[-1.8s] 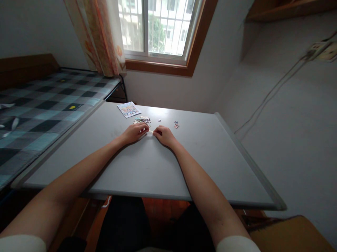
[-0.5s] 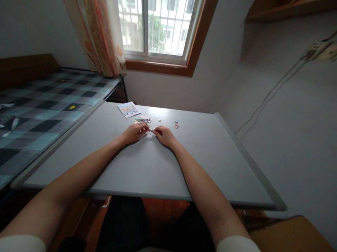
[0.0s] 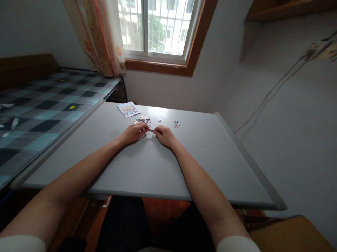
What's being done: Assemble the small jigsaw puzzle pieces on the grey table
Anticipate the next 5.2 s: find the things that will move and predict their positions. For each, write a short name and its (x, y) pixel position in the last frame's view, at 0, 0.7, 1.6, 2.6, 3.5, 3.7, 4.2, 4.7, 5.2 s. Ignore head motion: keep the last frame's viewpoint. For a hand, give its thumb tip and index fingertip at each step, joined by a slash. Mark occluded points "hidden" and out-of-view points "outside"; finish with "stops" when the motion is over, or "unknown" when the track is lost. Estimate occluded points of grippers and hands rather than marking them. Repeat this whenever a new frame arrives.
small jigsaw puzzle piece: (150, 130) (150, 130) (149, 130) (150, 129) (149, 130) (149, 130) (148, 129) (149, 131) (175, 124)
small jigsaw puzzle piece: (152, 130) (152, 130) (152, 131) (152, 130) (152, 131) (152, 131) (152, 130) (151, 132) (177, 124)
right hand: (153, 132)/(153, 134) (153, 132)/(153, 134) (154, 131)/(152, 134) (154, 131)/(153, 134) (153, 132)/(152, 132) (154, 131)/(152, 133) (153, 132)/(151, 129) (152, 133)/(150, 132) (176, 126)/(174, 125)

